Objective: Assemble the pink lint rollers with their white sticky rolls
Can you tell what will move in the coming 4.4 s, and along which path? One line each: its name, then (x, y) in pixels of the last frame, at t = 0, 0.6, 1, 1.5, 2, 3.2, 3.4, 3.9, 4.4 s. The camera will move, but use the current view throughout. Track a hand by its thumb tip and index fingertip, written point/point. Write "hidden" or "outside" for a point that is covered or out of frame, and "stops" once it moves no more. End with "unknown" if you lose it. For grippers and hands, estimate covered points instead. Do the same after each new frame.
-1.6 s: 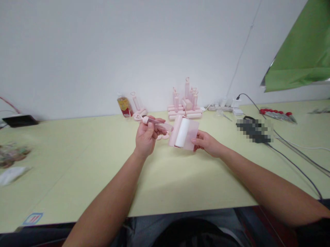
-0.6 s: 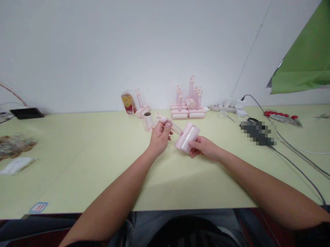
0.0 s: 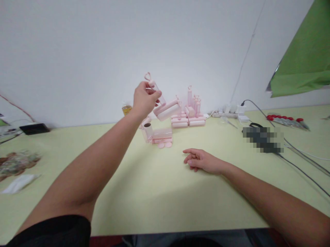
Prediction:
pink lint roller with cover: (166, 106) (155, 115) (152, 118) (152, 118) hidden (160, 115) (161, 115) (162, 116) (162, 119)
pink lint roller with cover: (144, 121) (144, 121) (144, 121) (144, 121) hidden (159, 111) (160, 111) (161, 111) (161, 114)
right hand: (188, 163)/(183, 154) (186, 157)/(183, 152) (185, 155)/(182, 152) (184, 153)/(181, 151) (183, 153)/(181, 150) (183, 151)/(181, 148) (184, 151)/(181, 148) (184, 152)/(181, 149) (187, 156)/(184, 154)

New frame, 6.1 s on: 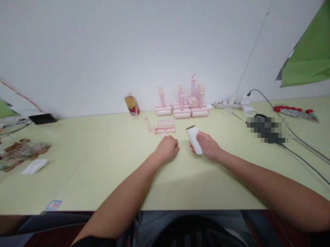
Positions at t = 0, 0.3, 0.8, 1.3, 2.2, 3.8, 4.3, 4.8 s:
white sticky roll: (195, 140) (196, 141) (198, 140) (196, 146) (182, 131) (172, 138) stops
round pink end cap: hidden hidden (176, 132) (184, 130) (173, 94) (167, 91) stops
left hand: (179, 147)/(177, 149) (181, 139)/(179, 135) (180, 129)/(179, 132) (183, 133)/(182, 133) (180, 84)/(180, 93) (243, 112)/(255, 89) (237, 111)/(249, 91) (232, 112)/(253, 91)
right hand: (196, 133)/(192, 140) (198, 131)/(188, 140) (202, 129)/(188, 139) (197, 133)/(184, 145) (204, 91)/(176, 123) (206, 96)/(181, 96) unknown

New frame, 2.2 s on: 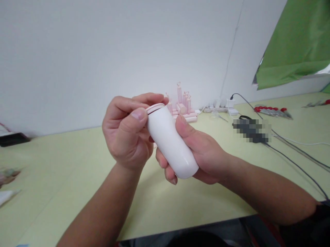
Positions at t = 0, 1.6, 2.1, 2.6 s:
white sticky roll: (172, 142) (165, 149) stops
round pink end cap: (155, 108) (158, 100) stops
left hand: (147, 111)/(150, 118) (215, 139)/(222, 116) (210, 136)/(217, 118) (206, 136)/(220, 118)
right hand: (178, 112)/(154, 146) (176, 122)/(151, 122) unknown

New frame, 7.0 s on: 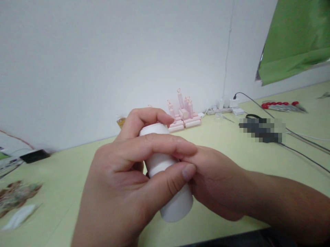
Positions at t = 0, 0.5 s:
left hand: (187, 163)/(196, 156) (187, 156)/(187, 143)

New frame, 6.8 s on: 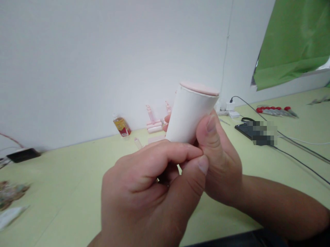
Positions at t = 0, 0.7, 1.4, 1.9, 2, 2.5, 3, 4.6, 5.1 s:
white sticky roll: (184, 127) (186, 127) (182, 129) (182, 130) (182, 131) (183, 133) (180, 131) (181, 156) (182, 185)
round pink end cap: (200, 88) (197, 88) (188, 92) (188, 93) (188, 93) (189, 95) (185, 95) (161, 124) hidden
left hand: (194, 156)/(203, 159) (197, 160)/(205, 167) (197, 155)/(199, 163) (196, 154)/(199, 165) (195, 156)/(201, 167) (194, 160)/(200, 171) (194, 156)/(199, 166) (183, 155)/(196, 139) (195, 170)/(205, 155)
right hand: (201, 112)/(184, 114) (195, 120)/(190, 114) (200, 114)/(174, 110) (200, 115)/(175, 112) (200, 117)/(178, 114) (197, 121)/(180, 115) (195, 120)/(175, 116) (173, 128)/(160, 130) (168, 172)/(162, 179)

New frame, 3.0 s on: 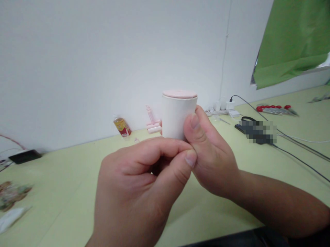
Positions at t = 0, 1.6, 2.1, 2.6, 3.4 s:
white sticky roll: (176, 129) (178, 153) (178, 182) (174, 187) (168, 201)
round pink end cap: (180, 93) (158, 122) hidden hidden hidden
left hand: (190, 153)/(195, 163) (179, 153)/(190, 136) (191, 167)/(200, 152) (186, 169)/(197, 158) (177, 173)/(185, 160)
right hand: (189, 117)/(171, 114) (169, 126)/(157, 128) (165, 169)/(159, 176) (153, 178)/(141, 181) (142, 176)/(126, 189)

